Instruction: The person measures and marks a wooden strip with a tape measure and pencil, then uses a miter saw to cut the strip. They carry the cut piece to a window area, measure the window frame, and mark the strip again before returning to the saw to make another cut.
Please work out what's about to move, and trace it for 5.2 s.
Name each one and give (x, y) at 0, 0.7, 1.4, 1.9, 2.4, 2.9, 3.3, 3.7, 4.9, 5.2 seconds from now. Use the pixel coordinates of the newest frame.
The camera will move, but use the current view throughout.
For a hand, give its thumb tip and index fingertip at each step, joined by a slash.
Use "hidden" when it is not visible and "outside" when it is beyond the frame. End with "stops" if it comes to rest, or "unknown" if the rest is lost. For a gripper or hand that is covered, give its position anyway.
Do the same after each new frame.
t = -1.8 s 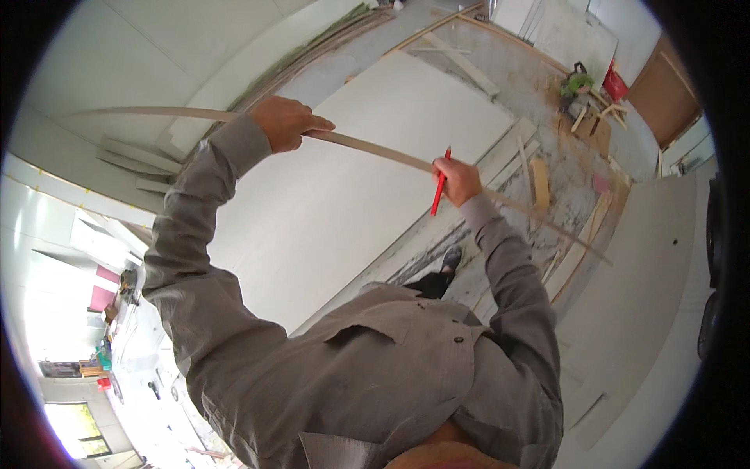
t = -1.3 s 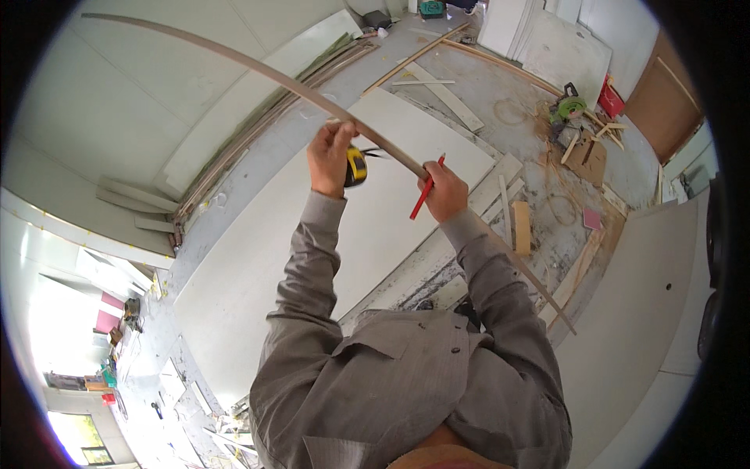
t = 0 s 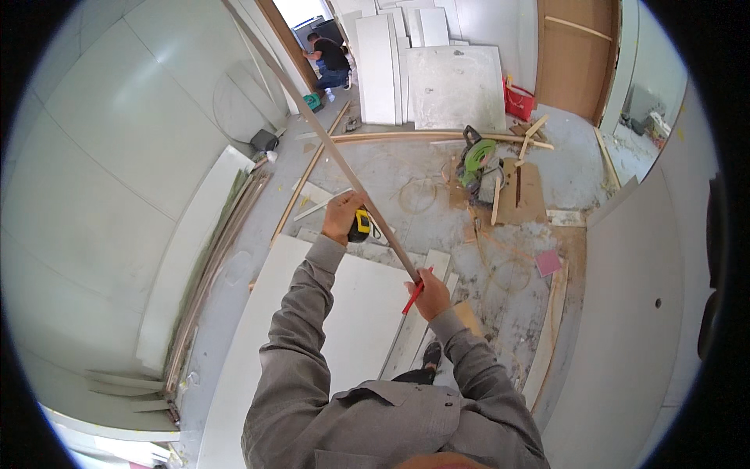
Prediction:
long thin brown trim strip: (359, 191) (433, 205) (503, 216) (508, 212) (507, 218) (509, 207) (506, 209) (500, 208) (502, 207) (493, 235)
red carpenter pencil: (415, 294) (441, 281) (507, 265) (584, 308) (555, 213) (542, 187) (525, 212) (513, 216) (518, 204) (518, 204)
yellow and black tape measure: (360, 225) (422, 216) (503, 252) hidden hidden hidden hidden hidden hidden hidden
left hand: (354, 189)/(358, 195) (430, 191)/(431, 196) (507, 233)/(499, 230) (506, 221)/(501, 222) (510, 222)/(508, 222) (514, 215)/(510, 216) (512, 221)/(510, 224) (503, 220)/(501, 222) (508, 245)/(506, 250) (512, 266)/(509, 268)
right hand: (407, 285)/(415, 278) (434, 272)/(441, 265) (504, 260)/(508, 254) (580, 295)/(584, 293) (557, 210)/(557, 208) (542, 187)/(540, 185) (526, 212)/(523, 211) (513, 208)/(506, 210) (504, 184)/(502, 187) (502, 183)/(500, 186)

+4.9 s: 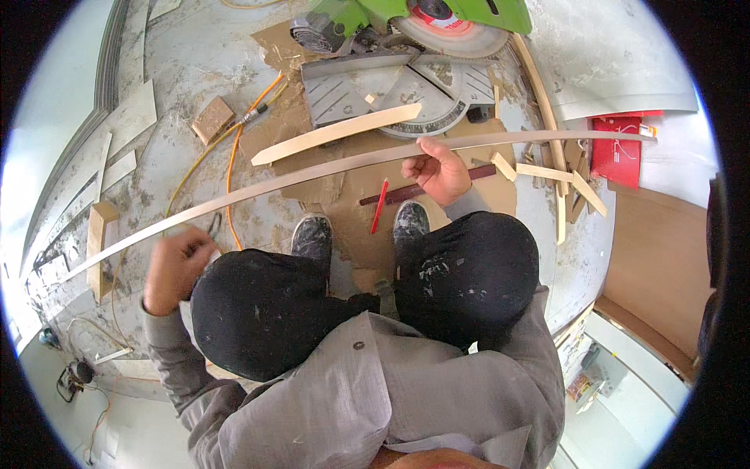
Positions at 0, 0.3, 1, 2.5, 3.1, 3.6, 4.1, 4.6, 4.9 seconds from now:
long thin brown trim strip: (346, 164) (287, 175) (384, 171) (386, 141) (322, 132) (324, 112) (330, 112) (361, 94) (353, 125)
short pale wooden slat: (336, 131) (336, 131) (336, 131) (336, 131) (336, 131) (336, 131) (329, 139) (323, 135) (325, 149)
left hand: (215, 245)/(208, 243) (256, 251)/(252, 247) (243, 221)/(248, 190) (192, 166)/(211, 141) (209, 144)/(226, 122) (269, 118)/(282, 101) (260, 126)/(277, 103) (261, 119)/(276, 94) (277, 141)/(289, 119)
right hand: (426, 142)/(416, 141) (430, 135)/(422, 134) (412, 159)/(401, 157) (476, 103)/(470, 108) (433, 176)/(445, 166) (352, 159)/(344, 165) (352, 129)/(338, 137) (348, 119)/(345, 137) (346, 135)/(336, 146)

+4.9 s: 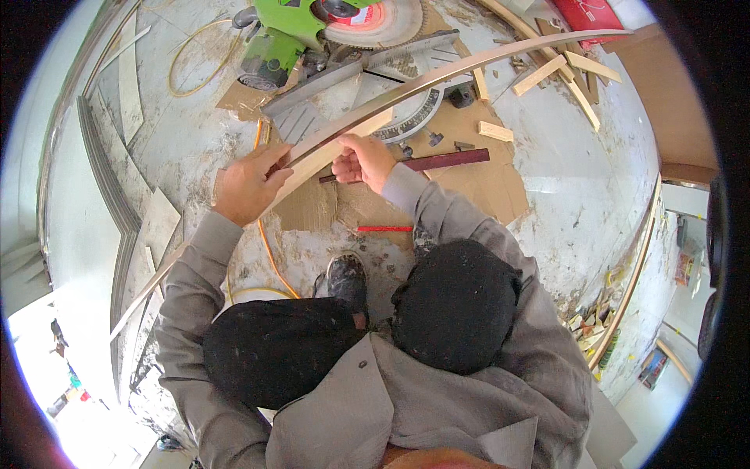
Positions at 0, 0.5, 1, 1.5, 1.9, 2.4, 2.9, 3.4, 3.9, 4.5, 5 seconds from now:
long thin brown trim strip: (340, 125) (368, 152) (372, 146) (370, 148) (360, 141) (357, 109) (327, 120) (319, 131) (322, 119) (315, 147) (312, 167)
short pale wooden slat: (325, 156) (358, 149) (359, 144) (361, 144) (351, 132) (340, 108) (325, 113) (293, 133) (301, 124) (307, 143) (319, 155)
left hand: (285, 171)/(286, 150) (309, 193)/(310, 169) (312, 197)/(315, 163) (312, 195)/(324, 157) (297, 185)/(305, 138) (312, 145)/(306, 123) (327, 132)/(321, 113) (287, 156)/(275, 146) (274, 157)/(268, 149) (304, 169)/(299, 152) (294, 187)/(286, 175)
right hand: (344, 138)/(342, 152) (364, 160)/(356, 132) (354, 167)/(342, 143) (397, 135)/(378, 119) (446, 106)/(433, 106) (438, 81)/(429, 84) (457, 93)/(456, 98) (450, 145)/(452, 150) (422, 143)/(417, 145) (453, 139)/(450, 143) (443, 236)/(442, 233)

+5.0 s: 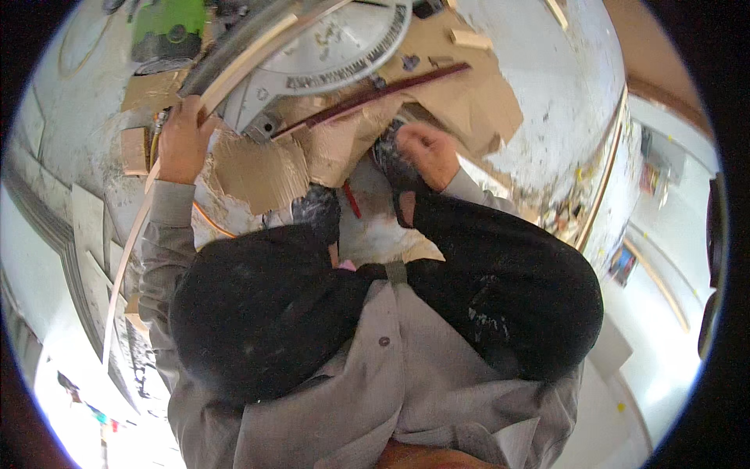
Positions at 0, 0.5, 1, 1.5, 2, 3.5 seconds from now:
long thin brown trim strip: (229, 89) (235, 79) (239, 74) (248, 60) (271, 38) (271, 57)
red carpenter pencil: (352, 199) (349, 192) (354, 203) (434, 87) outside (450, 14)
short pale wooden slat: (234, 73) (223, 76) (221, 81) (234, 64) (225, 63) (248, 63)
left hand: (213, 119)/(199, 108) (205, 125)/(188, 120) (206, 124)/(182, 126) (218, 104)/(165, 96) (200, 112)/(168, 99) (216, 112)/(178, 97)
right hand: (405, 136)/(402, 132) (353, 215)/(353, 203) (343, 201)/(356, 195) (417, 105)/(407, 103) outside (425, 7)/(429, 26)

